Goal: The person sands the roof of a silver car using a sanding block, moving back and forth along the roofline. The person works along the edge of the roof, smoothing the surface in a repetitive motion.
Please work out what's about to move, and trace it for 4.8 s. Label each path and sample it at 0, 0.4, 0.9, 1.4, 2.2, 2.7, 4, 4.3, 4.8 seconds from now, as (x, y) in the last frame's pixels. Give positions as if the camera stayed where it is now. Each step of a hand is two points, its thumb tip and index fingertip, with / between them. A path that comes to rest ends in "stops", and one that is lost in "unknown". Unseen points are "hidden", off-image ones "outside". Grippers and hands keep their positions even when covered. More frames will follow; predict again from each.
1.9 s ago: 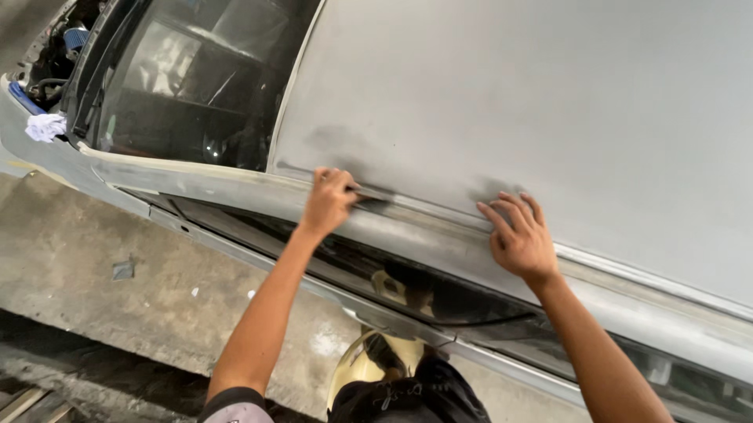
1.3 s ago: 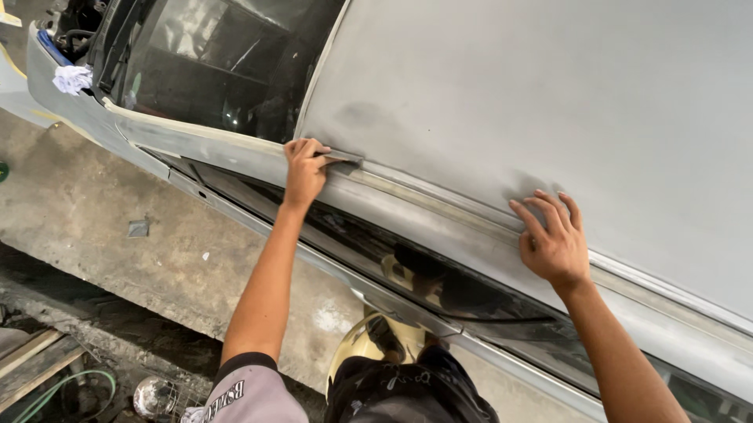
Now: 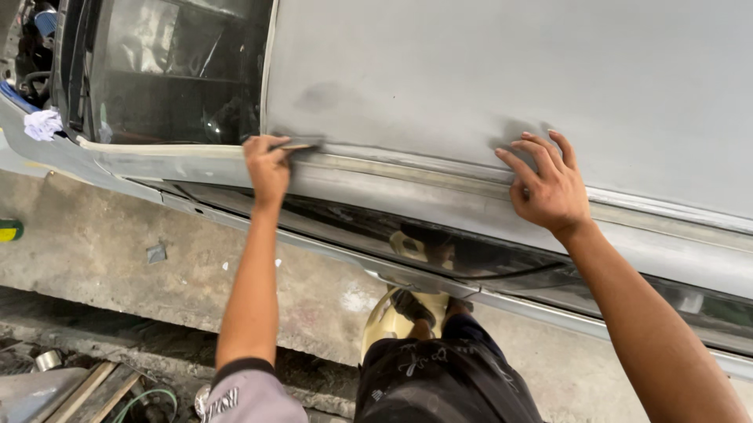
dark gray sandpaper sanding block: (296, 147) (323, 146) (340, 141) (325, 147) (402, 162) (469, 179) (566, 197) (651, 215) (635, 207)
left hand: (298, 147)/(299, 141) (322, 149)/(325, 145) (326, 141)/(328, 133) (312, 145)/(316, 133) (385, 175)/(412, 152) (443, 193)/(485, 173) (537, 207)/(595, 193) (608, 222)/(656, 205) (613, 216)/(649, 199)
right hand: (526, 176)/(500, 153) (528, 176)/(503, 151) (523, 171)/(503, 145) (522, 171)/(502, 143) (610, 208)/(598, 183) (584, 218)/(570, 201) outside stops

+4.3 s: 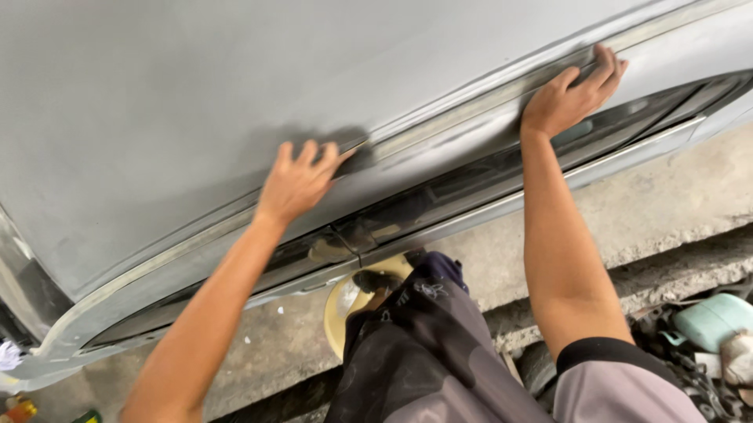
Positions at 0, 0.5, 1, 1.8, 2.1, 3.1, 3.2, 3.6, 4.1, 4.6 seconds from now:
dark gray sandpaper sanding block: (349, 156) (324, 165) (309, 166) (353, 146) (316, 159) (366, 153) (380, 146) (368, 151) (384, 144) (388, 141)
left hand: (328, 182)/(340, 150) (315, 182)/(327, 153) (302, 191)/(300, 163) (343, 165)/(354, 134) (315, 183)/(324, 150) (343, 164)/(361, 138) (350, 161)/(366, 137) (347, 171)/(350, 146) (359, 169)/(354, 147) (362, 167)/(373, 135)
right hand: (581, 72)/(597, 42) (577, 69)/(594, 39) (581, 58)/(601, 28) (577, 68)/(596, 30) (576, 68)/(592, 33) (582, 72)/(592, 42) (581, 73)/(592, 44) (582, 73)/(592, 46) (582, 74)/(590, 49) (577, 78)/(583, 51)

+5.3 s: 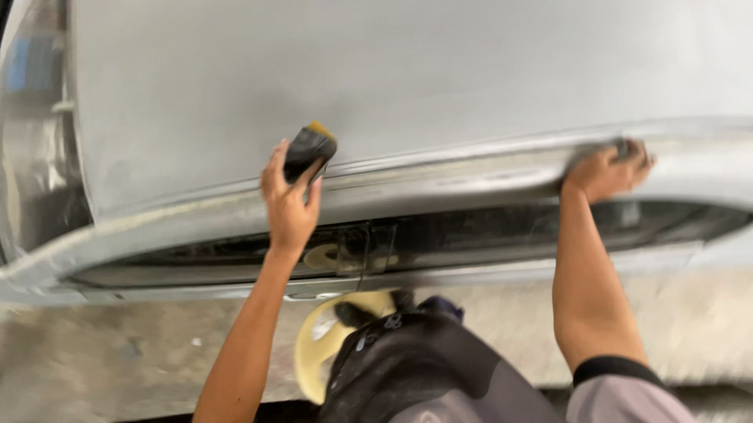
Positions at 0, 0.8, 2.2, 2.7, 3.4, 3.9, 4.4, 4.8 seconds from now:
dark gray sandpaper sanding block: (308, 153) (330, 215) (428, 125) (360, 155) (363, 173) (356, 168) (334, 179) (338, 177)
left hand: (317, 181)/(317, 162) (312, 219)/(318, 203) unknown
right hand: (621, 148)/(636, 133) (386, 203)/(379, 183) (419, 160)/(417, 138) (383, 176)/(360, 171) (378, 184)/(355, 181) (387, 166)/(352, 164) (349, 201)/(342, 187) (354, 188)/(345, 170)

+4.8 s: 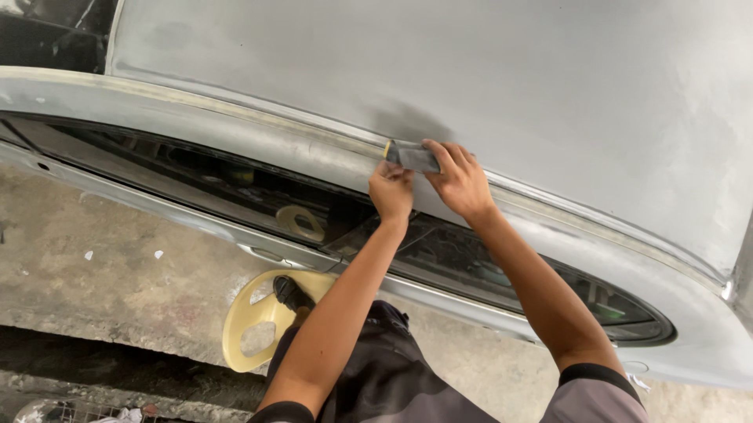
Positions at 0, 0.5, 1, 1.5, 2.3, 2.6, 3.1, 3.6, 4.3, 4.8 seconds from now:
dark gray sandpaper sanding block: (412, 156) (402, 142) (404, 147) (413, 158) (364, 145) (410, 154) (371, 141) (378, 150) (388, 144) (415, 154)
left hand: (410, 163)/(404, 168) (370, 159)/(363, 144) (326, 177)/(328, 160) (340, 157)/(349, 139) (338, 162)/(337, 153) (341, 159)/(341, 148) (342, 160)/(341, 151) (341, 161)/(343, 148) (335, 153)/(338, 141) (331, 152)/(337, 140)
right hand: (426, 174)/(428, 153) (419, 163)/(408, 152) (425, 165)/(407, 156) (428, 171)/(413, 163) (396, 172)/(396, 168) (418, 171)/(410, 165) (396, 167)/(397, 163) (405, 177)/(409, 172) (398, 173)/(403, 167) (429, 176)/(429, 173)

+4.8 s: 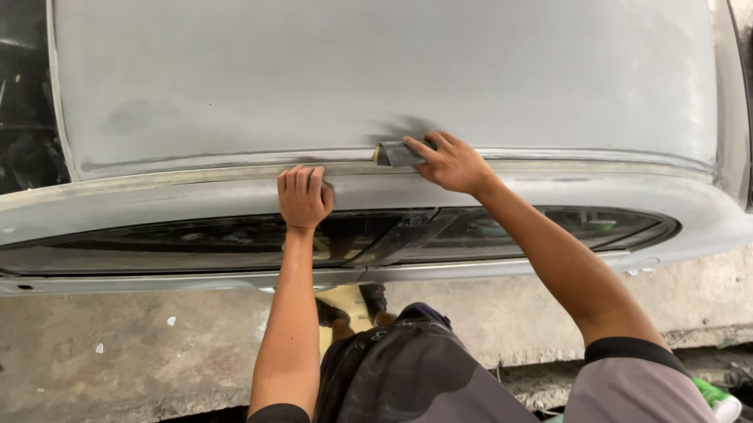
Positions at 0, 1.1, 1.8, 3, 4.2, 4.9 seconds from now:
dark gray sandpaper sanding block: (399, 153) (365, 156) (351, 145) (326, 143) (347, 197) (370, 174)
left hand: (318, 181)/(321, 168) (319, 185)/(319, 171) (319, 175)/(325, 158) (319, 144)/(301, 132) (307, 179)/(317, 167) (350, 193)/(337, 185)
right hand: (420, 170)/(419, 167) (389, 176)/(378, 157) (376, 169)/(369, 156) (345, 165)/(326, 151) (364, 225)/(336, 224) (378, 195)/(379, 175)

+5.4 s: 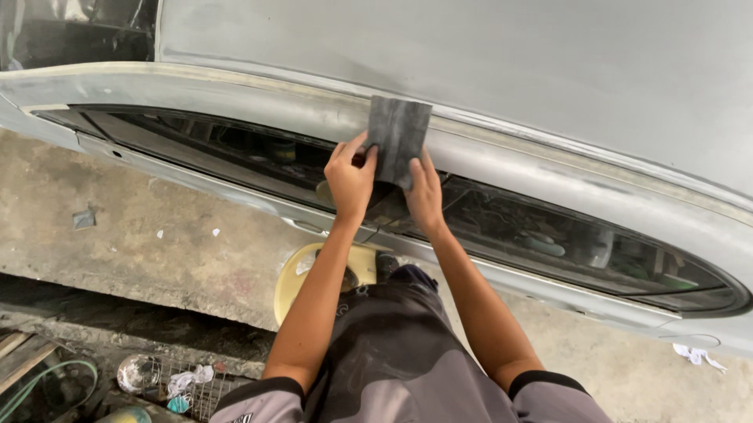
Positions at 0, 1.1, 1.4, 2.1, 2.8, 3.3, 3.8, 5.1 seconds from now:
dark gray sandpaper sanding block: (397, 137) (418, 139) (415, 136) (423, 113) (414, 152) (395, 180) (405, 161) (434, 114)
left hand: (375, 147)/(367, 134) (407, 165)/(403, 136) (413, 175)/(411, 132) (396, 168)/(373, 146) (377, 150)/(378, 141) (379, 186)/(379, 182) (390, 170)/(394, 158) (338, 101)/(341, 79)
right hand: (408, 161)/(411, 137) (416, 154)/(407, 145) (419, 147)/(408, 141) (433, 140)/(429, 136) (461, 175)/(397, 159) (404, 206)/(396, 174) (425, 186)/(405, 144) (443, 134)/(427, 105)

